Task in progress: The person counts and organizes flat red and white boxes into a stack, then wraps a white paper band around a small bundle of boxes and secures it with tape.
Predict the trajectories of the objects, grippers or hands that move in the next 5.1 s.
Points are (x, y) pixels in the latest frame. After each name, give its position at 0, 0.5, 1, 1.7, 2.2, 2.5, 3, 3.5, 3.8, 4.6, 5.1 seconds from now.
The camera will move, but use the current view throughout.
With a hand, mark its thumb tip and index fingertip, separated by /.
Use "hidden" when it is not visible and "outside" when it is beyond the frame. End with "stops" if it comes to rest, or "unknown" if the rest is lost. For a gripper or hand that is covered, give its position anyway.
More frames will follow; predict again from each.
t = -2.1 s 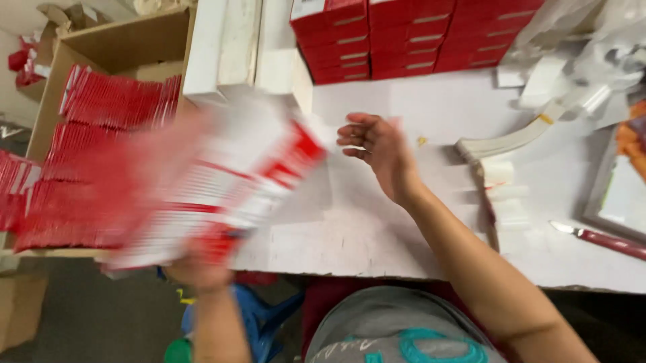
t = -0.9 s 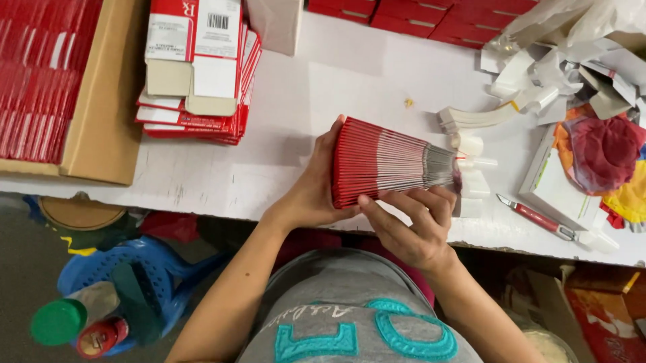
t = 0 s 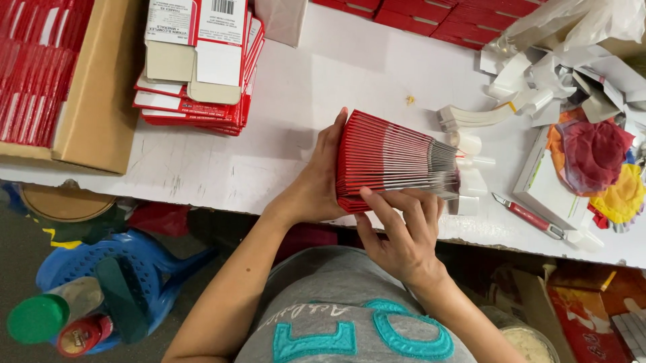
fanned bunch of flat red and white boxes: (392, 163) (391, 167) (389, 166) (391, 160) (386, 154) (383, 151) (375, 144) outside outside outside outside
thin bunch of flat red and white boxes: hidden hidden hidden hidden hidden hidden (392, 204) (393, 198) (390, 193) (175, 23) (185, 10)
thick stack of flat red and white boxes: (198, 61) (198, 61) (198, 61) (198, 61) (198, 61) (198, 61) (198, 61) (198, 61) (198, 61) (198, 61) (188, 44)
left hand: (373, 212)/(339, 110) (372, 214)/(338, 113) (370, 214)/(340, 116) (368, 215)/(343, 115) (347, 218)/(344, 104) (354, 195)/(345, 119) (350, 176)/(338, 125) (32, 33)/outside outside outside (192, 104)/(178, 67)
right hand: (363, 210)/(364, 196) (362, 214)/(361, 199) (360, 211)/(359, 198) (354, 217)/(358, 181) (353, 222)/(361, 186) (361, 233)/(355, 196) (362, 237)/(360, 202) (356, 224)/(358, 195) (355, 222)/(357, 191) (221, 106)/(204, 90) (239, 125)/(226, 30)

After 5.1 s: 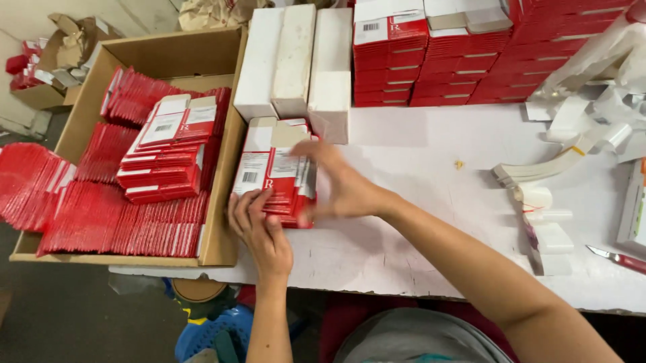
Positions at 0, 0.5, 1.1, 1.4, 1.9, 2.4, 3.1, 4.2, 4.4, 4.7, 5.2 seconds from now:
thin bunch of flat red and white boxes: (273, 163) (268, 181) (267, 183) (261, 186) (272, 200) (288, 258) hidden hidden hidden hidden hidden
thick stack of flat red and white boxes: (276, 179) (275, 192) (274, 190) (270, 196) (279, 213) (289, 267) (337, 274) (425, 240) (424, 232) stops
left hand: (278, 217)/(271, 194) (280, 213)/(232, 225) (273, 215)/(258, 206) (274, 217)/(257, 207) (281, 233)/(263, 222) (289, 306)/(254, 295) (331, 325)/(290, 280) (392, 282)/(357, 199) (394, 281)/(356, 199) stops
right hand: (309, 224)/(296, 166) (299, 163)/(324, 149) (298, 164)/(320, 134) (260, 153)/(277, 132) (253, 170)/(286, 144) (273, 210)/(312, 202) (374, 241)/(361, 195) (526, 250)/(480, 185) (501, 210)/(467, 186) (473, 208)/(457, 190) (484, 208)/(458, 195)

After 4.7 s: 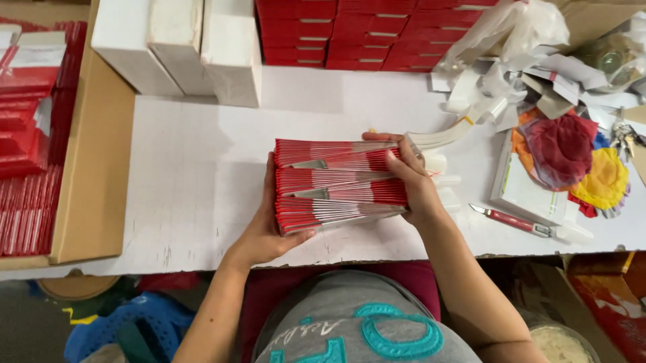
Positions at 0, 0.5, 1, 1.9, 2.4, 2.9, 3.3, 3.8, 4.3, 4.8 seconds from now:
thick stack of flat red and white boxes: (339, 185) (336, 184) (338, 186) (327, 194) (329, 195) (324, 194) (326, 195) (333, 202) (321, 180) (331, 179)
left hand: (316, 234)/(267, 155) (311, 234)/(265, 156) (321, 243)/(269, 157) (317, 232)/(269, 154) (309, 242)/(268, 151) (309, 250)/(261, 151) (310, 248)/(259, 150) (313, 236)/(277, 168) (315, 204)/(283, 177) (308, 203)/(283, 183)
right hand: (386, 158)/(372, 140) (396, 158)/(372, 146) (439, 180)/(392, 133) (282, 259)/(284, 151) (289, 162)/(288, 156) (282, 145)/(269, 144) (281, 155)/(271, 149) (282, 155)/(265, 135) (524, 147)/(524, 136) (392, 174)/(412, 165)

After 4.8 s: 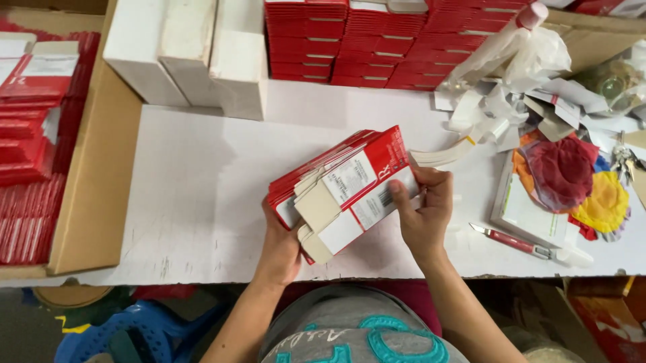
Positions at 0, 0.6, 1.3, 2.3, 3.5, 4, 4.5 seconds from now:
thick stack of flat red and white boxes: (333, 187) (331, 204) (322, 216) (322, 218) (323, 197) (315, 193) (288, 193)
left hand: (309, 210)/(284, 188) (279, 274)/(266, 183) (258, 281)/(255, 192) (304, 260)/(271, 186) (336, 242)/(282, 174) (319, 238)/(294, 160) (283, 214)/(297, 160)
right hand: (394, 185)/(414, 177) (378, 235)/(390, 154) (356, 255)/(366, 191) (341, 261)/(315, 168) (295, 318)/(271, 144) (339, 257)/(323, 133) (339, 276)/(371, 114)

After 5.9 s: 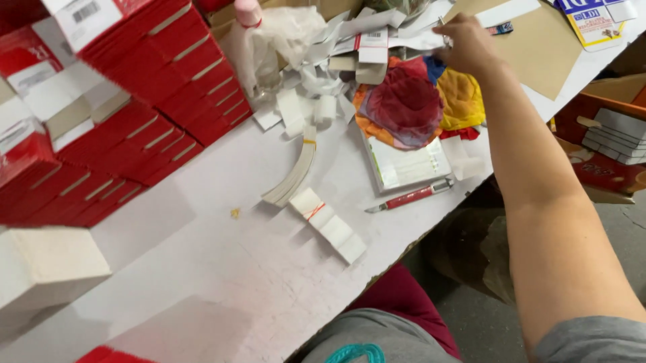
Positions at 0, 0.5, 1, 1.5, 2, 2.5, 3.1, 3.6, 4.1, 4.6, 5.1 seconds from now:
thick stack of flat red and white boxes: hidden hidden hidden outside outside outside outside outside (158, 352) outside (192, 358)
white paper band: (419, 42) (405, 40) outside (201, 298) (210, 302) (207, 309) (205, 341) stops
right hand: (440, 48)/(436, 32) (420, 46)/(425, 43) outside (250, 333)/(236, 336) (258, 321)/(237, 339) (196, 311)/(178, 282) (185, 332)/(155, 289) outside/(157, 294) outside/(184, 273) outside/(186, 283) outside/(218, 266)

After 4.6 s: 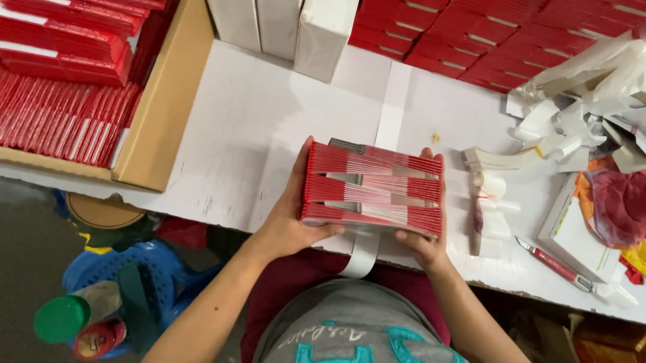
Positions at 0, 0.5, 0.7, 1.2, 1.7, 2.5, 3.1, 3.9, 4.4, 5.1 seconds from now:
thick stack of flat red and white boxes: (371, 189) (379, 205) (379, 201) (397, 167) (401, 145) (401, 149) (402, 153) (405, 154) (412, 154) (417, 156)
left hand: (347, 233)/(308, 140) (343, 239)/(324, 158) (338, 245)/(327, 160) (355, 203)/(342, 135) (383, 141)/(363, 133) (406, 115)/(399, 108) (404, 119)/(397, 113) (404, 121)/(398, 115) (411, 125)/(400, 119) (392, 208)/(412, 105)
right hand: (390, 236)/(435, 156) (406, 250)/(446, 169) (405, 255)/(440, 170) (432, 189)/(460, 145) (441, 132)/(438, 150) (436, 133)/(445, 150) (435, 138)/(444, 152) (431, 145)/(460, 144) (411, 194)/(427, 169) (415, 199)/(418, 157)

